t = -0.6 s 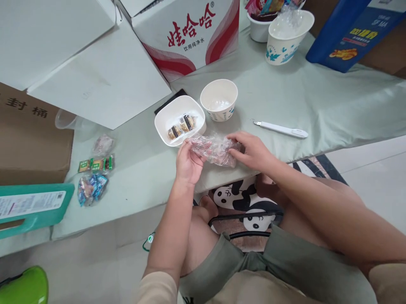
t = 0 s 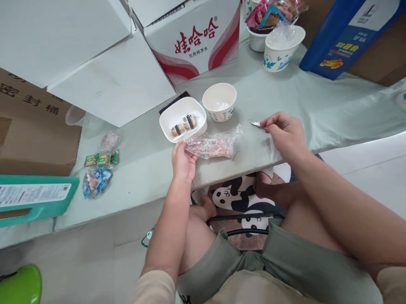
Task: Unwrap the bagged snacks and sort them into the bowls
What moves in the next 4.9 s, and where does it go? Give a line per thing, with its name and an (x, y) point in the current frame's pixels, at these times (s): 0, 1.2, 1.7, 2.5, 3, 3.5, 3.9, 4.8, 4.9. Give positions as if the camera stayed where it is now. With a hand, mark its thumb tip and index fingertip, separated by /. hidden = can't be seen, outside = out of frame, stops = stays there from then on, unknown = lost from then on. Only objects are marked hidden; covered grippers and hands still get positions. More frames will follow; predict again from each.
clear plastic wrap: (219, 145) (229, 137) (219, 160) (215, 164) (229, 166) (224, 178) (230, 175) (229, 153) (226, 151)
pink snack packet: (219, 149) (231, 143) (232, 156) (229, 159) (249, 134) (179, 119) stops
left hand: (188, 141)/(185, 142) (184, 142)/(187, 144) (186, 160)/(183, 176) (201, 141)/(204, 149) (199, 145)/(202, 151) (198, 146)/(202, 151) (197, 143)/(201, 147) (199, 137)/(195, 144) (192, 136)/(189, 142)
right hand: (268, 128)/(264, 128) (279, 123)/(270, 128) (250, 161)/(244, 156) (237, 162)/(226, 146) (244, 141)/(236, 130) (221, 142)/(221, 125) (244, 151)/(246, 143) (253, 140)/(256, 129) (255, 139)/(259, 138)

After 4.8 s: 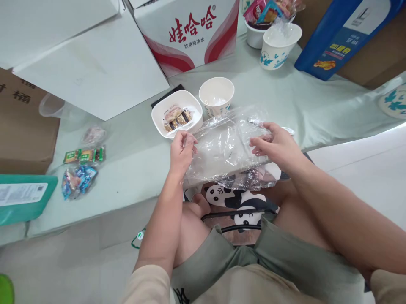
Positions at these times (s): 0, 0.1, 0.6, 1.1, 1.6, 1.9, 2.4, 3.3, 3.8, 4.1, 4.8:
clear plastic wrap: (225, 150) (223, 148) (228, 139) (236, 137) (234, 147) (236, 143) (229, 152) (225, 160) (232, 149) (230, 150) (229, 158)
left hand: (195, 133)/(191, 140) (188, 131)/(184, 138) (199, 147)/(197, 147) (205, 147)/(201, 136) (190, 138)/(183, 143) (194, 144)/(187, 144) (203, 143)/(200, 135) (202, 154)/(199, 138) (227, 141)/(223, 141) (219, 137)/(219, 134) (212, 137)/(216, 149)
right hand: (250, 137)/(253, 127) (252, 136)/(255, 136) (255, 129)/(255, 130) (270, 122)/(262, 114) (268, 135)/(269, 140) (285, 133)/(285, 147) (261, 167)/(255, 166) (237, 162)/(230, 150) (238, 140)/(238, 146) (239, 143)/(234, 139) (248, 150)/(243, 161)

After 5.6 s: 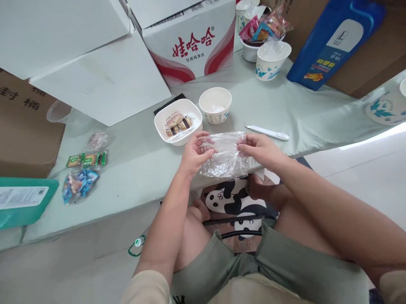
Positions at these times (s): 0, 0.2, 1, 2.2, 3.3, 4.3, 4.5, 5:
clear plastic wrap: (225, 155) (225, 150) (225, 150) (223, 145) (220, 105) (217, 107) stops
left hand: (216, 151)/(209, 136) (206, 144)/(195, 132) (221, 152)/(215, 149) (229, 146)/(224, 139) (223, 89)/(228, 81) (117, 166)/(114, 161) (107, 160)/(93, 156) (106, 167)/(102, 164)
right hand: (236, 148)/(236, 145) (239, 142)/(242, 142) (232, 148)/(235, 146) (232, 144)/(228, 143) (210, 144)/(205, 145) (182, 173)/(177, 172) stops

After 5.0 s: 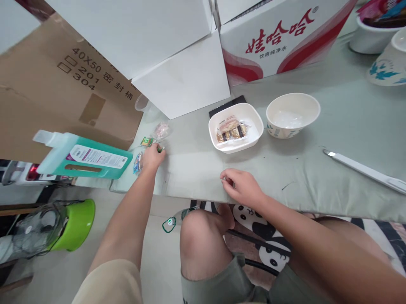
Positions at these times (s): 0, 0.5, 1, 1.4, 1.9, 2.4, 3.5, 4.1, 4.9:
white utility knife: (367, 171) (367, 171) (367, 171) (373, 167) (305, 170) (313, 173) outside stops
clear plastic wrap: (159, 147) (212, 146) (282, 168) (282, 161) (283, 163) (281, 159) (280, 167) (265, 168) (278, 173)
green cracker packets: (159, 148) (213, 147) (279, 166) (279, 160) (279, 161) (279, 159) (284, 170) (278, 171) (283, 175)
left hand: (163, 152)/(161, 149) (197, 145)/(207, 136) (282, 172)/(266, 154) (280, 168)/(264, 147) (281, 168)/(270, 149) (278, 163)/(264, 146) (262, 152)/(257, 156) (242, 157)/(237, 160) (232, 163)/(230, 165)
right hand: (226, 182)/(221, 181) (281, 174)/(275, 169) (334, 161)/(331, 151) (362, 164)/(356, 162) (301, 170)/(290, 166) (307, 173)/(293, 173) (292, 174)/(288, 159) (287, 179)/(278, 172) (342, 170)/(331, 172)

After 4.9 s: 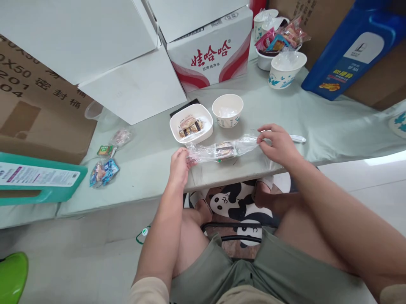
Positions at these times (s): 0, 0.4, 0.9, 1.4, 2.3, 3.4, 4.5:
clear plastic wrap: (222, 150) (226, 156) (225, 149) (217, 156) (211, 157) (220, 154) (212, 150)
green cracker packets: (225, 150) (231, 154) (231, 153) (231, 158) (230, 159) (232, 156) (229, 153)
left hand: (191, 151)/(189, 154) (208, 162)/(204, 155) (201, 141)/(202, 145) (191, 137)/(193, 142) (228, 181)/(226, 183) (227, 158)/(227, 154) (228, 161)/(226, 149)
right hand: (261, 142)/(256, 145) (247, 154)/(241, 145) (247, 129)/(242, 129) (236, 163)/(233, 154) (232, 157)/(227, 153) (247, 155)/(249, 161) (225, 157)/(231, 147)

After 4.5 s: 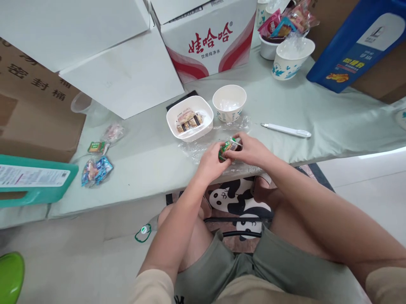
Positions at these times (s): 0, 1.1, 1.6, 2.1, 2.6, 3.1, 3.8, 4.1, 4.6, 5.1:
clear plastic wrap: (213, 146) (220, 148) (221, 153) (229, 157) (230, 159) (224, 159) (215, 153) (221, 152) (215, 156) (227, 152)
green cracker packets: (230, 149) (232, 153) (235, 156) (225, 108) (192, 122) stops
left hand: (230, 158)/(228, 145) (225, 173)/(220, 146) (226, 177)/(218, 148) (224, 178)/(217, 150) (224, 179)/(217, 150) (204, 165)/(207, 161) (181, 138)/(181, 144) (185, 140)/(183, 145) (186, 149)/(181, 144) (210, 167)/(213, 169)
right hand: (226, 153)/(232, 143) (235, 161)/(233, 147) (235, 168)/(233, 153) (214, 127)/(216, 108) (210, 117)/(204, 105) (242, 140)/(247, 122) (246, 146)/(247, 128) (262, 146)/(254, 135) (253, 161)/(250, 164) (261, 150)/(257, 149)

